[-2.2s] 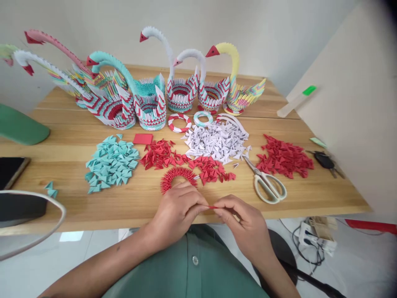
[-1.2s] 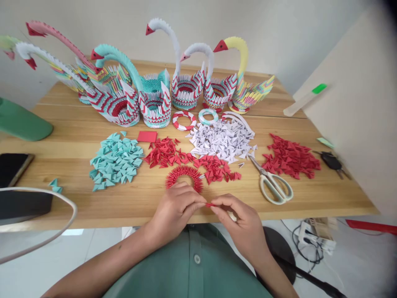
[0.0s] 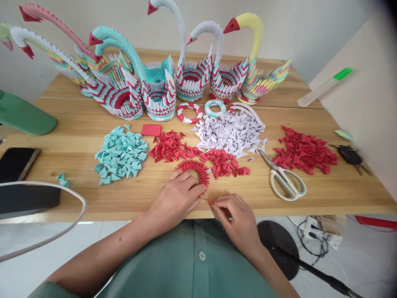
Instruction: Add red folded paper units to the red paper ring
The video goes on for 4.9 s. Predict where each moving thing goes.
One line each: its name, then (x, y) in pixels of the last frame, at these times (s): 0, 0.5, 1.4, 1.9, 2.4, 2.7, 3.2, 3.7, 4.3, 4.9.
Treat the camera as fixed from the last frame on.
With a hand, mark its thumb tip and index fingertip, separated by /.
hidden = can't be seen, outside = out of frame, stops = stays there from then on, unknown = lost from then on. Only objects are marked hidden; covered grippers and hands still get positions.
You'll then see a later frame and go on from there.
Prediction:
red folded paper unit: (211, 203) (211, 198) (208, 196) (207, 197) (207, 197) (205, 195) hidden hidden hidden hidden
left hand: (202, 195)/(204, 191) (204, 191)/(205, 194) (199, 188)/(200, 192) (200, 188)/(201, 192) (200, 189)/(200, 193) (196, 185)/(199, 191) (194, 185)/(199, 188) (194, 188)/(202, 189) (195, 188)/(203, 189) (198, 194)/(204, 196)
right hand: (215, 204)/(214, 209) (214, 201)/(215, 203) (211, 198)/(214, 201) (210, 199)/(213, 201) (208, 199)/(210, 201) (209, 195)/(210, 195) (203, 191)/(208, 197) (202, 191)/(211, 197) (223, 193)/(223, 203) (250, 175)/(243, 164)

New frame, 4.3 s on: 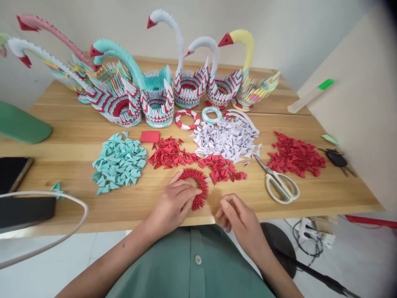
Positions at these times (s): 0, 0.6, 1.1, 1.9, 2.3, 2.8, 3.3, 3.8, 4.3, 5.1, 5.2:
red folded paper unit: (243, 175) (242, 176) (236, 185) (233, 212) (228, 212) (214, 215) (207, 210) (205, 205) stops
left hand: (195, 195)/(203, 195) (198, 201)/(203, 202) (197, 202)/(205, 203) (235, 212)/(231, 216) (227, 211)/(225, 219) (213, 210)/(207, 222) (195, 201)/(197, 199) (193, 195)/(196, 198) (190, 191)/(195, 198) stops
right hand: (223, 199)/(222, 209) (247, 180)/(240, 169) (244, 189)/(242, 182) (241, 214)/(238, 214) (235, 213)/(232, 214) (221, 216)/(217, 220) (211, 211)/(209, 213) (208, 205)/(206, 207) (207, 206)/(206, 209) (205, 208)/(204, 210) (204, 207)/(205, 210)

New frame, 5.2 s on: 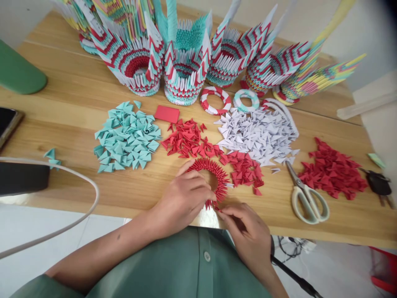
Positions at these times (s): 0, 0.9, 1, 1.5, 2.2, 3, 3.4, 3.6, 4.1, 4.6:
red folded paper unit: (257, 192) (257, 192) (257, 192) (257, 192) (257, 192) (257, 192) (257, 192) (257, 192) (253, 195) (256, 226)
left hand: (210, 192)/(215, 203) (209, 192)/(214, 203) (209, 192)/(214, 202) (210, 191)/(213, 201) (209, 194)/(217, 195) (213, 197)/(222, 200) (217, 198)/(225, 197) (217, 201)/(222, 197) (214, 201)/(227, 196) (257, 230)/(261, 224)
right hand: (220, 211)/(221, 215) (217, 211)/(218, 214) (217, 211)/(217, 214) (215, 210)/(217, 212) (221, 209)/(222, 212) (221, 202)/(220, 207) (235, 210)/(230, 211) (265, 215)/(260, 212) (257, 197)/(256, 197) (260, 225)/(261, 219)

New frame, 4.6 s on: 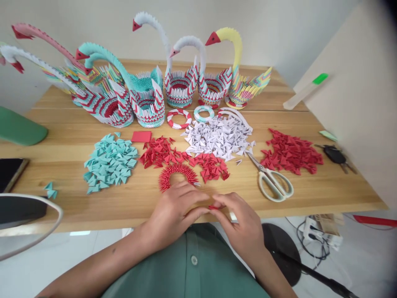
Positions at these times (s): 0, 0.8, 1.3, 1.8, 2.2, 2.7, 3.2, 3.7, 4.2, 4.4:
red folded paper unit: (213, 207) (209, 221) (211, 213) (206, 211) (200, 204) (194, 201) stops
left hand: (209, 207)/(211, 202) (210, 211)/(202, 224) (203, 212)/(201, 224) (201, 212)/(200, 218) (181, 192)/(185, 192) (182, 196)/(188, 192) (179, 194)/(184, 194) (178, 195)/(183, 196) (180, 192)/(184, 195) (180, 191)/(183, 195)
right hand: (214, 204)/(211, 198) (214, 218)/(211, 208) (217, 213)/(213, 217) (209, 213)/(205, 213) (205, 205)/(204, 210) (198, 202)/(197, 205) stops

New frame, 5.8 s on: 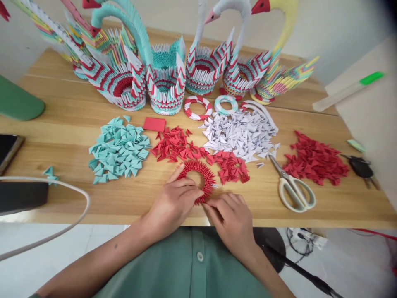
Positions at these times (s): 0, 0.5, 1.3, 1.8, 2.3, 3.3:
red folded paper unit: (246, 179) (246, 179) (246, 179) (243, 179) (246, 214) (240, 225)
left hand: (196, 194)/(204, 196) (197, 194)/(206, 199) (201, 199)/(212, 190) (197, 198)/(211, 189) (243, 222)/(249, 217) (242, 224)/(236, 230)
right hand: (207, 203)/(208, 207) (206, 200)/(206, 206) (248, 193)/(246, 186) (250, 186)/(244, 182) (249, 219)/(246, 207) (248, 227)/(245, 229)

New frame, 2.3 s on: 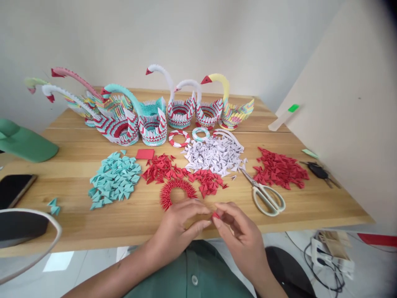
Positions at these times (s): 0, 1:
red folded paper unit: (216, 215) (212, 225)
left hand: (211, 220)/(214, 215) (209, 221)/(207, 228)
right hand: (216, 218)/(212, 207) (216, 225)/(214, 226)

